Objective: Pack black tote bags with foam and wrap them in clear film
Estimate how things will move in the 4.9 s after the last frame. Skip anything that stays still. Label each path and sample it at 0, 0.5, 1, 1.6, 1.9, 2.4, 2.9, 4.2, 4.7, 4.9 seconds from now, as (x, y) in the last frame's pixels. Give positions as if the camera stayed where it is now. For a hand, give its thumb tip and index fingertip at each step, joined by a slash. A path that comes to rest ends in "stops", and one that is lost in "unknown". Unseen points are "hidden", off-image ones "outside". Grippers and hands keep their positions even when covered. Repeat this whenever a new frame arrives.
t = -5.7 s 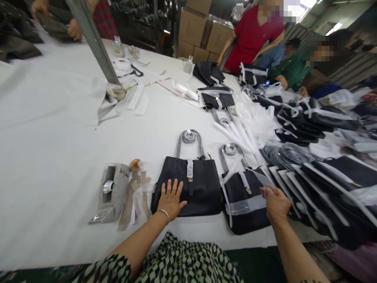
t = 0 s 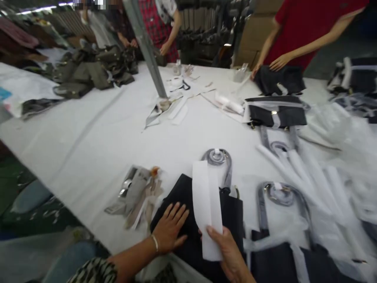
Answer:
curved white foam sheet: (201, 200) (190, 216) (166, 208) (144, 266) (146, 231) (150, 201) (154, 181) (166, 187) (165, 191) (164, 191)
curved white foam sheet: (214, 214) (203, 233) (211, 223) (211, 212) stops
left hand: (182, 237)/(188, 215) (180, 213)/(181, 205) (166, 203)/(165, 205) (149, 255)/(164, 259) (136, 232)/(144, 244) unknown
right hand: (210, 226)/(205, 224) (193, 244)/(194, 242) (204, 237)/(209, 233) (155, 232)/(164, 214) (162, 213)/(170, 205) (169, 204)/(161, 199) (171, 208)/(169, 207) (165, 203)/(161, 200) (170, 209)/(175, 191) (169, 211)/(175, 191)

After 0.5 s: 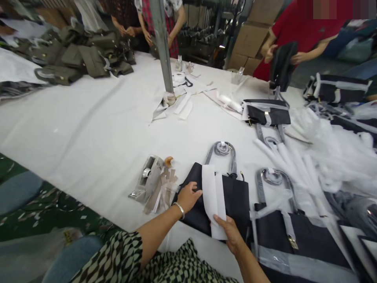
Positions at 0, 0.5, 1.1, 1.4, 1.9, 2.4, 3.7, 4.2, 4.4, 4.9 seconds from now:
curved white foam sheet: (209, 195) (194, 187) (188, 227) (182, 204) (179, 182) (177, 166) (185, 173) (184, 176) (184, 177) (182, 182)
curved white foam sheet: (220, 208) (227, 199) (226, 191) stops
left hand: (201, 193)/(199, 187) (191, 184)/(188, 187) (192, 218)/(200, 223) (177, 203)/(180, 214) unknown
right hand: (215, 215)/(212, 215) (225, 208)/(225, 207) (194, 202)/(192, 192) (192, 191)/(195, 185) (190, 186)/(181, 184) (192, 190)/(189, 190) (187, 185)/(182, 184) (189, 192)/(192, 176) (188, 193)/(192, 176) (185, 197)/(192, 176)

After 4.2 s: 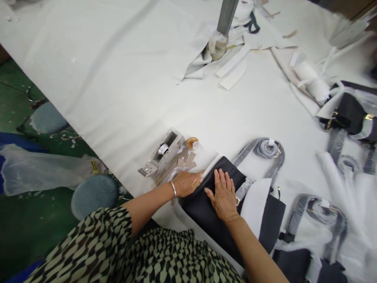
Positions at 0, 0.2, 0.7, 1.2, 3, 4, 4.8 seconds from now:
black tote bag: (231, 211) (231, 211) (231, 211) (231, 211) (250, 229) (249, 231) (266, 236)
curved white foam sheet: (207, 169) (206, 168) (201, 172) (197, 171) (184, 155) stops
curved white foam sheet: (255, 208) (255, 208) (255, 208) (255, 208) (294, 241) outside (325, 247)
left hand: (202, 179)/(207, 170) (202, 179)/(204, 171) (192, 184)/(194, 183) (193, 183)/(195, 182) (258, 216)/(253, 209) (282, 223)/(298, 236) (276, 226)/(282, 234)
right hand: (207, 187)/(216, 172) (205, 188)/(216, 171) (200, 191)/(216, 171) (199, 190)/(214, 168) (315, 269)/(298, 250) outside (328, 273)/(318, 260)

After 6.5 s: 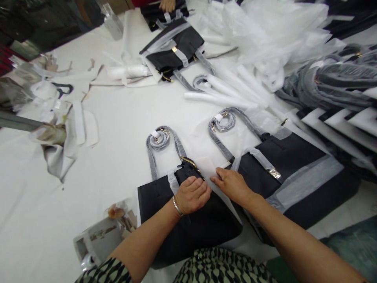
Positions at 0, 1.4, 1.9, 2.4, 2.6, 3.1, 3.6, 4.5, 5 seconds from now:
black tote bag: (187, 218) (186, 213) (184, 214) (180, 221) stops
curved white foam sheet: (212, 179) (216, 185) (221, 193) (217, 199) stops
clear film strip: (237, 157) (237, 157) (237, 157) (237, 157) (232, 158) (229, 158) (255, 179) (277, 180) (179, 217)
left hand: (209, 191)/(212, 188) (197, 175)/(201, 173) (201, 172)/(202, 170) (202, 165)/(203, 164) (205, 171)/(205, 172) (218, 200)/(204, 180) stops
right hand: (213, 177)/(218, 180) (211, 178)/(214, 183) (213, 177)/(214, 181) (229, 179)/(232, 169) (227, 173)/(235, 166) (218, 189)/(224, 186) (249, 192)/(259, 188) (302, 180)/(306, 181) (166, 245)/(181, 253)

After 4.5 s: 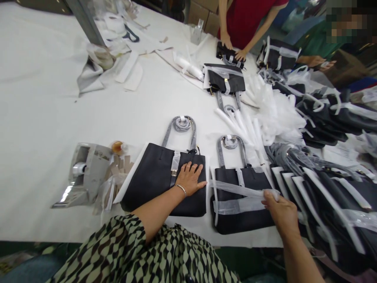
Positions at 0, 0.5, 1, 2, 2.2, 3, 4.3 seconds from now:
clear film strip: (244, 191) (183, 173) (174, 169) (188, 178) (184, 181) (189, 182) (191, 184)
right hand: (263, 189)/(263, 192) (177, 179)/(183, 189) (173, 176)/(179, 180) (196, 181)/(199, 178) (193, 184)/(192, 182) (168, 198)/(166, 179) (163, 181)/(164, 182)

